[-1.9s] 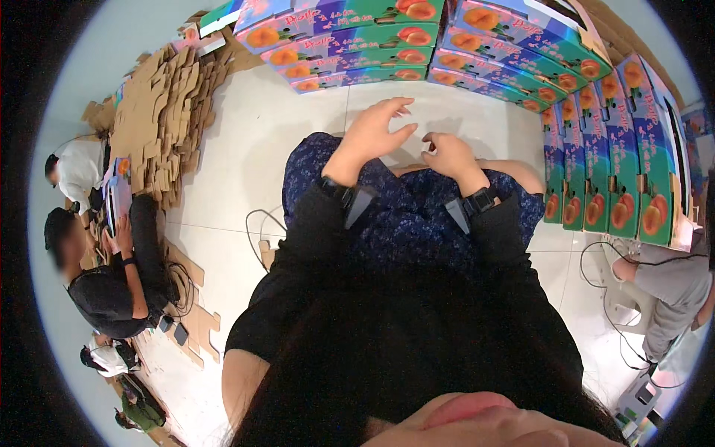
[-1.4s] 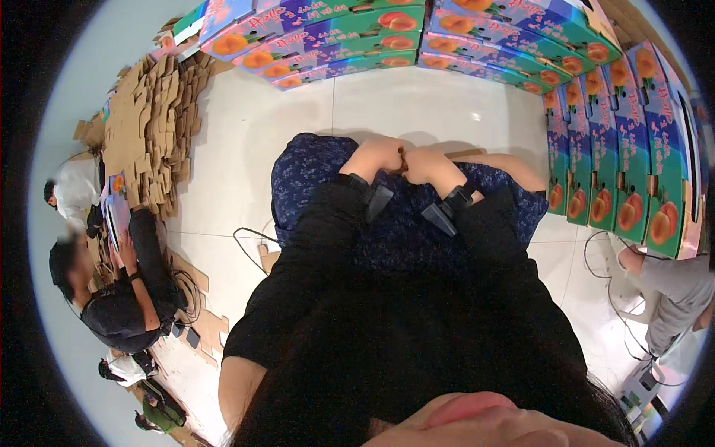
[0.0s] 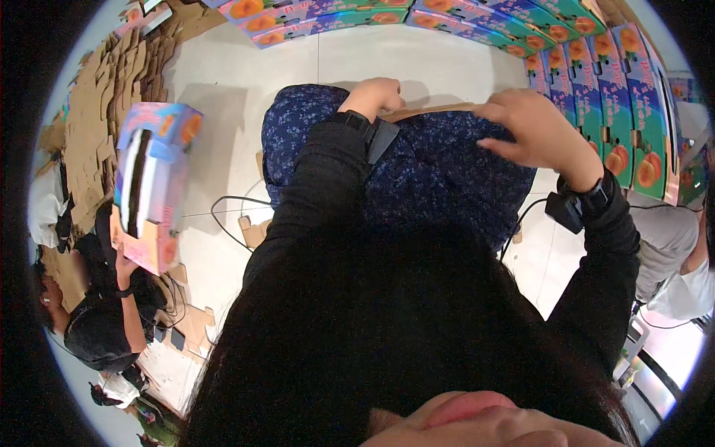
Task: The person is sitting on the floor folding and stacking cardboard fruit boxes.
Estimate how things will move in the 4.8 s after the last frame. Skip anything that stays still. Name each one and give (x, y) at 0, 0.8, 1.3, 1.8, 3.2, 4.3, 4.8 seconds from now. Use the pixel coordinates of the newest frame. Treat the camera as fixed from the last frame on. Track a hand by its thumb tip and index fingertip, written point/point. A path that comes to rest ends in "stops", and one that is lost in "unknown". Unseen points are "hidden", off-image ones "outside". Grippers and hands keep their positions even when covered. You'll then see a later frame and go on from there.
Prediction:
colorful peach-print cardboard box: (154, 184) (154, 184) (154, 184) (192, 107) (155, 109) (357, 173) (358, 156)
left hand: (396, 102)/(393, 97) (413, 95)/(413, 87) (225, 104)/(195, 99) (216, 147)/(184, 136) (223, 186)/(164, 161) (315, 210)/(298, 137) (309, 209)/(300, 137)
right hand: (490, 139)/(486, 117) (482, 64)/(480, 65) (451, 73)/(450, 77) (451, 79)/(452, 84) (460, 59)/(471, 44) (425, 154)/(411, 109) (411, 172)/(397, 130)

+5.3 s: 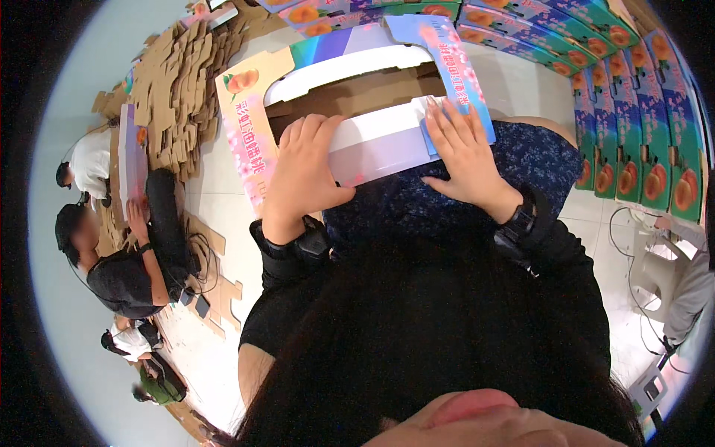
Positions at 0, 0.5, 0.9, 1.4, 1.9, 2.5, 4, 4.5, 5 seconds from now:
colorful peach-print cardboard box: (352, 110) (374, 77) (259, 70) (225, 131) (304, 98) (371, 45) outside outside outside
left hand: (346, 182)/(344, 119) (334, 175)/(314, 108) (293, 122)/(237, 89) (183, 173)/(191, 126) (256, 102)/(285, 75) (272, 111)/(303, 87) (320, 102)/(330, 110) (344, 108)/(351, 117) (369, 117)/(373, 125)
right hand: (433, 175)/(427, 116) (489, 161)/(546, 118) (420, 187)/(421, 126) (375, 159)/(434, 60) (402, 151)/(433, 85) (424, 130)/(464, 77) (659, 60)/(634, 39) (625, 1)/(594, 7) outside

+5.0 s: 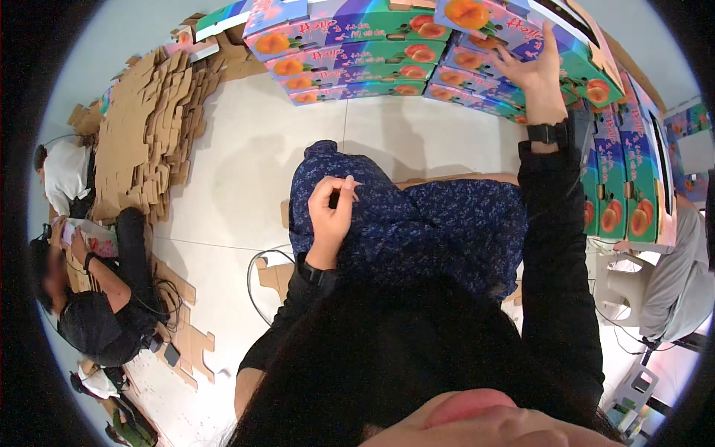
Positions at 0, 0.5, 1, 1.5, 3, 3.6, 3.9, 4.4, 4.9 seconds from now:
colorful peach-print cardboard box: (536, 39) (536, 35) (562, 23) (562, 28) (568, 47) stops
left hand: (349, 181)/(352, 189) (365, 184)/(360, 193) (367, 187)/(362, 198) (369, 185)/(362, 194) stops
right hand: (541, 23)/(520, 34) (521, 5)/(503, 15) (552, 3)/(541, 13) (547, 6)/(536, 18) (504, 36)/(504, 25) (445, 179)/(442, 167) (428, 193)/(431, 178) (427, 194)/(431, 181) (421, 192)/(423, 180)

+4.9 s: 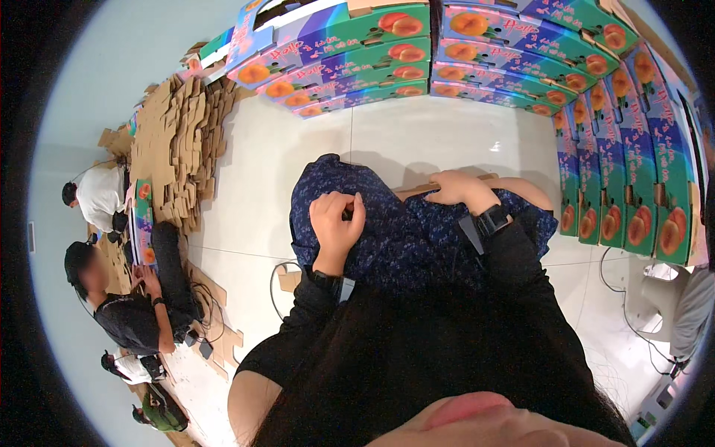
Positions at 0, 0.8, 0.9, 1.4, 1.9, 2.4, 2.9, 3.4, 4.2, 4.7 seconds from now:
right hand: (427, 199)/(432, 185) (429, 190)/(435, 181) (427, 192)/(434, 184) (422, 192)/(431, 183) (425, 194)/(436, 187) (426, 191)/(434, 183) (412, 182)/(424, 183) (414, 176)/(420, 175) (367, 39)/(360, 5) (374, 34)/(366, 8)

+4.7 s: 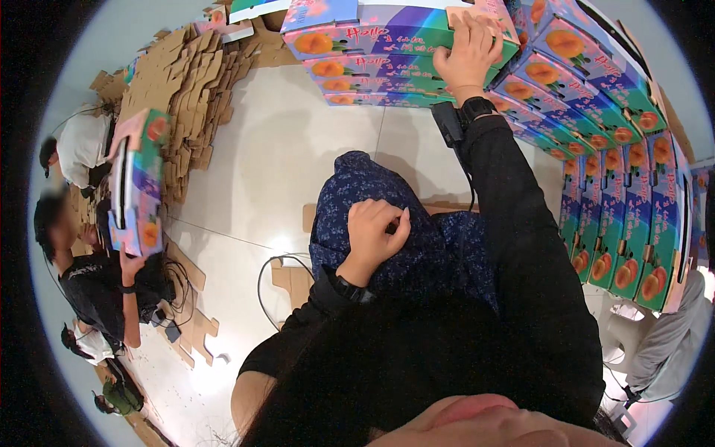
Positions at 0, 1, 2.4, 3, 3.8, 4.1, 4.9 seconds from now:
colorful peach-print cardboard box: (136, 184) (136, 184) (273, 172) (271, 173) (256, 7) (396, 15) (374, 8)
left hand: (405, 211)/(398, 222) (349, 200)/(327, 186) (294, 220)/(253, 209) (297, 182)/(260, 169) (312, 59)/outside (375, 22)/outside (237, 2)/(251, 4)
right hand: (446, 46)/(451, 18) (479, 164)/(477, 138) (532, 213)/(536, 212) stops

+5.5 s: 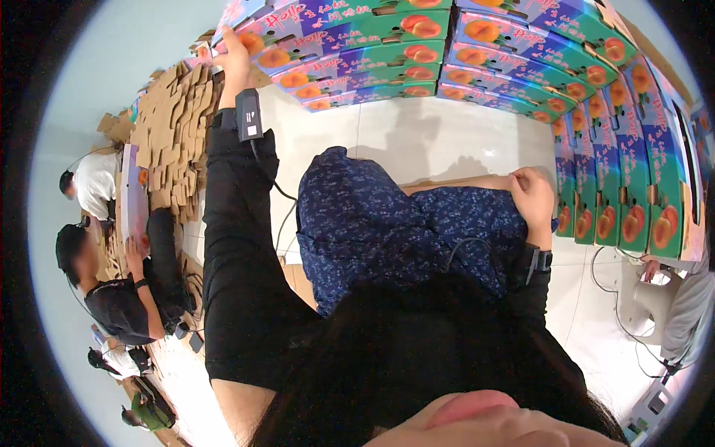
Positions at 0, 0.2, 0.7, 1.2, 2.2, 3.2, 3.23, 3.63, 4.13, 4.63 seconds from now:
colorful peach-print cardboard box: (324, 16) (322, 15) (321, 10) (312, 24) (312, 24) hidden hidden hidden hidden hidden
left hand: (231, 21)/(225, 41) (225, 30)/(226, 47) (232, 23)/(231, 44) (391, 90)/(355, 75) (434, 186)/(429, 176) (348, 77)/(327, 80) (349, 77)/(327, 81) (354, 76)/(323, 80) stops

